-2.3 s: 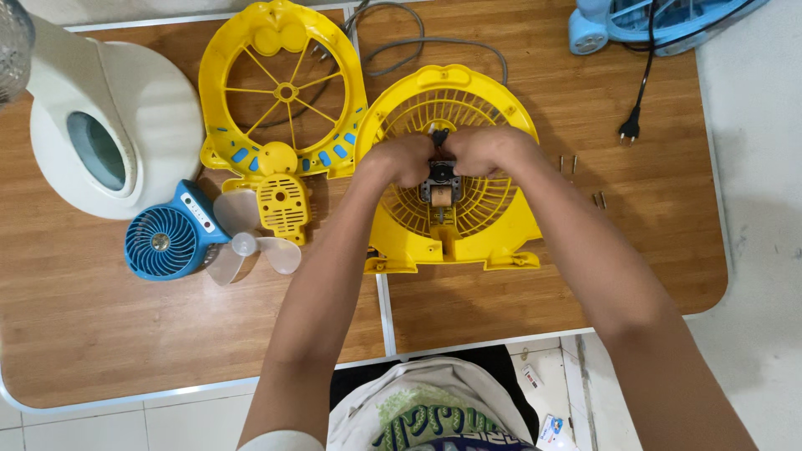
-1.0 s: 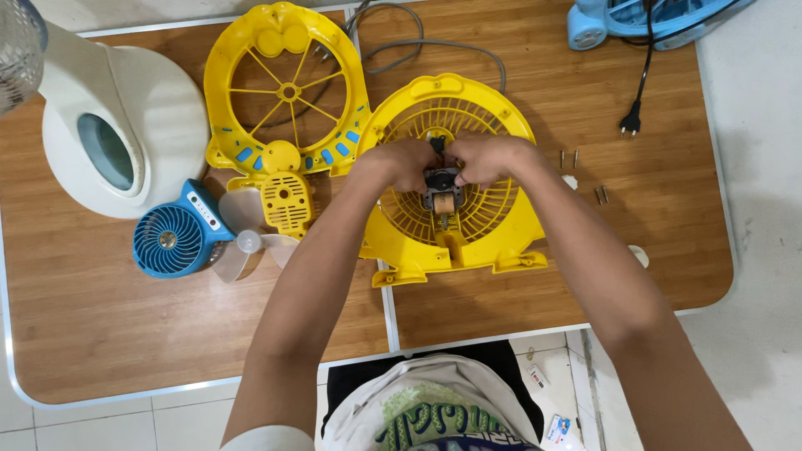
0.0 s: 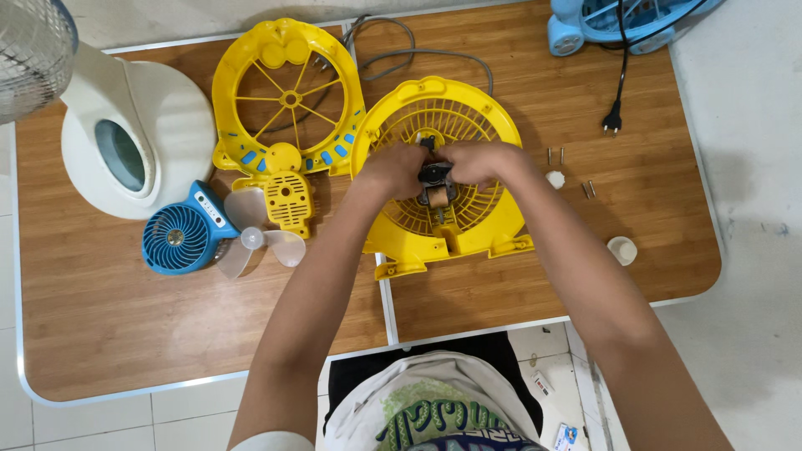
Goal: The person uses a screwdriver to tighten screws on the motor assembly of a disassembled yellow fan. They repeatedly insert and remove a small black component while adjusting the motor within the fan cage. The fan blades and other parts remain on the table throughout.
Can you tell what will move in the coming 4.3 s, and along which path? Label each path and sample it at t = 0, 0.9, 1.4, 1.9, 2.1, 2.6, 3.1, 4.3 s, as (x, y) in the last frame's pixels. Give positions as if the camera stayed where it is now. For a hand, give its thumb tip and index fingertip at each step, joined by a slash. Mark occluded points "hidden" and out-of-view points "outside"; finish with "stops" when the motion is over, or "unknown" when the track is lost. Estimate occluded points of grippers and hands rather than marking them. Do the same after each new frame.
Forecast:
long metal screw: (549, 155) (549, 155) (522, 136) (485, 110) (445, 125) hidden hidden hidden
left hand: (415, 188)/(425, 168) (543, 149)/(552, 127) (542, 133)/(555, 113) (483, 110)/(486, 98) (441, 131)/(444, 117) (409, 172)/(414, 166) stops
right hand: (445, 190)/(443, 163) (560, 153)/(561, 149) (550, 147)/(564, 141) (492, 116)/(499, 108) (451, 133)/(454, 125) (432, 181)/(424, 153) (430, 181)/(425, 161) (431, 183)/(426, 163)

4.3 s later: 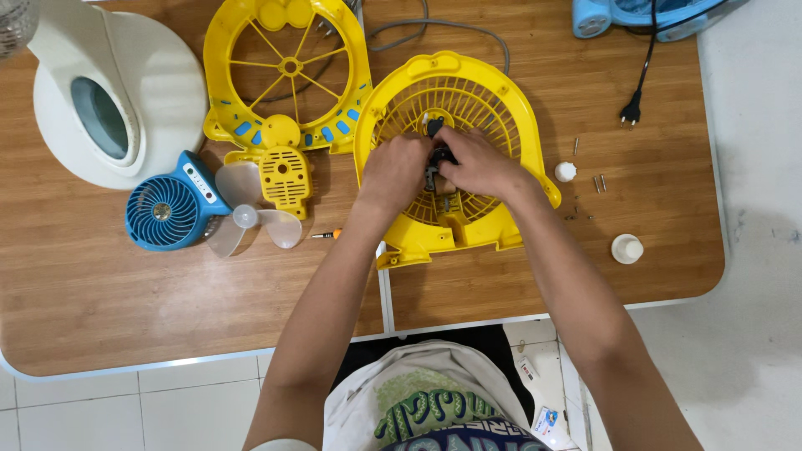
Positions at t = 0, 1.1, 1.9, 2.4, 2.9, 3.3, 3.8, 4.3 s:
orange and black screwdriver: (332, 234) (332, 234) (332, 234) (332, 234) (332, 234) (332, 234) (362, 229) (336, 205)
left hand: (420, 162)/(425, 155) (418, 163)/(419, 153) (418, 163)/(423, 153) (419, 165)/(426, 151) (434, 172)/(429, 154) (359, 163)/(363, 148) (341, 237)/(356, 210) (337, 223)/(327, 212)

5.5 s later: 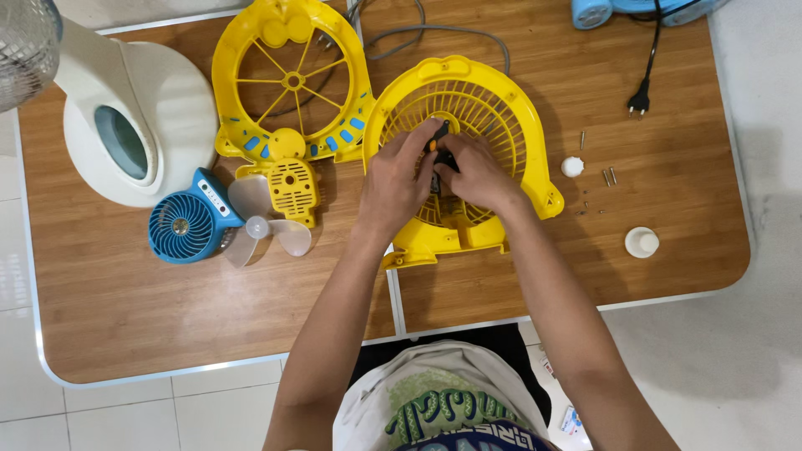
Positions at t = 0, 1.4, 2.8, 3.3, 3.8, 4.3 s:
orange and black screwdriver: (435, 142) (429, 149) (417, 152) (424, 164) stops
left hand: (433, 156)/(437, 117) (424, 154)/(432, 129) (433, 157)/(420, 135) (433, 160)/(430, 140) (429, 174)/(436, 147) (429, 170)/(432, 142)

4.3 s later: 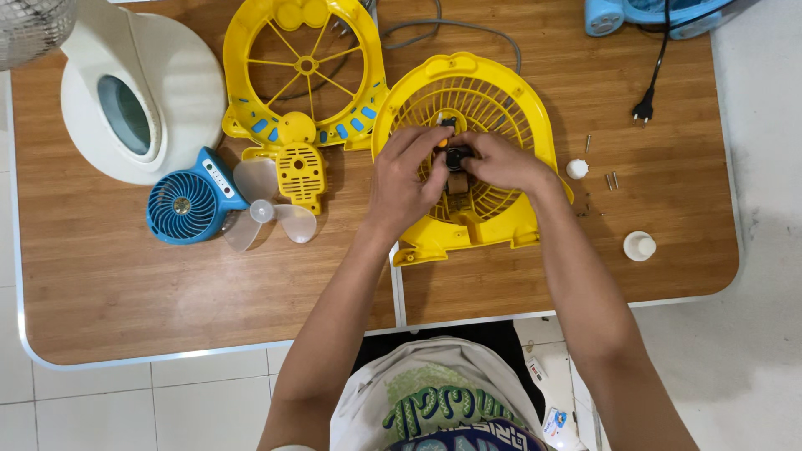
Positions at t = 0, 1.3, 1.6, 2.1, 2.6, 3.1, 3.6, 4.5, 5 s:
left hand: (442, 157)/(448, 129) (437, 153)/(445, 128) (445, 144)/(439, 128) (450, 141)/(442, 121) (453, 145)/(441, 122) (456, 149)/(455, 126) (445, 147)/(461, 123) (457, 144)/(448, 124) (454, 139)/(448, 122)
right hand: (462, 164)/(447, 145) (438, 156)/(429, 140) (443, 156)/(438, 135) (438, 156)/(438, 137) (439, 157)/(441, 138) stops

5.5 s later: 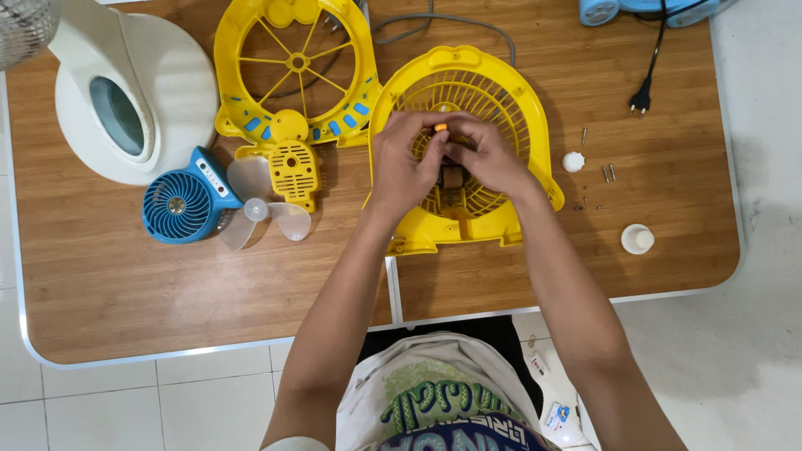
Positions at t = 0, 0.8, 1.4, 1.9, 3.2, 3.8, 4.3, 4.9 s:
small black motor bracket: (456, 145) (444, 158) (444, 158) hidden (452, 160) stops
orange and black screwdriver: (440, 129) (380, 122) (307, 192) (314, 192) (341, 197) stops
left hand: (443, 134)/(445, 118) (390, 112)/(389, 85) (342, 188)/(325, 169) (342, 214)/(337, 188) (424, 166)/(428, 153) (427, 165)/(429, 155) (436, 174)/(436, 155) (436, 175)/(436, 153)
right hand: (441, 148)/(432, 132) (444, 137)/(438, 121) (363, 178)/(357, 159) (391, 167)/(383, 150) (467, 170)/(459, 147) (468, 171)/(459, 150) (472, 172)/(459, 153) (468, 175)/(462, 157)

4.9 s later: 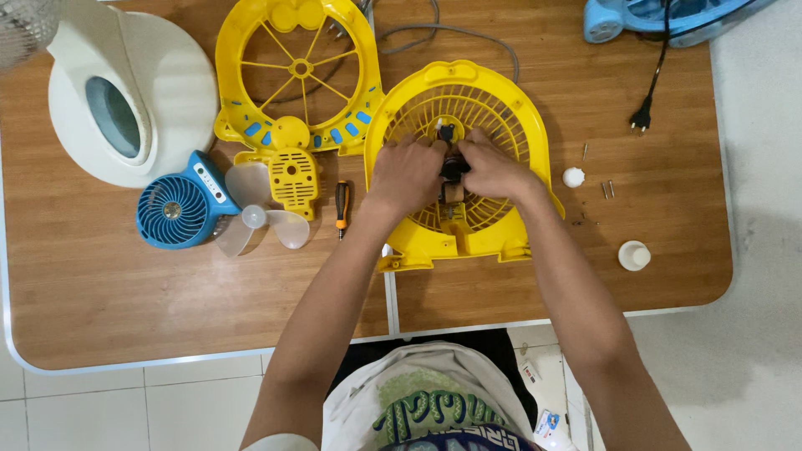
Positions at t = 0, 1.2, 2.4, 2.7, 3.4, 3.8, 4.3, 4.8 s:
yellow fan cage with motor: (457, 163) (459, 166) (458, 175) (458, 177) stops
small black motor bracket: (454, 165) (455, 168) (454, 176) (455, 180) (454, 183) stops
left hand: (437, 179)/(437, 157) (444, 186)/(442, 160) (440, 197)/(436, 178) (441, 199)/(440, 181) (439, 196)/(440, 184) stops
right hand: (467, 179)/(461, 162) (470, 179)/(456, 157) (469, 190)/(463, 172) (476, 193)/(466, 174) (467, 193)/(458, 181) (466, 188)/(459, 180) (454, 181)/(453, 172) (456, 186)/(454, 173)

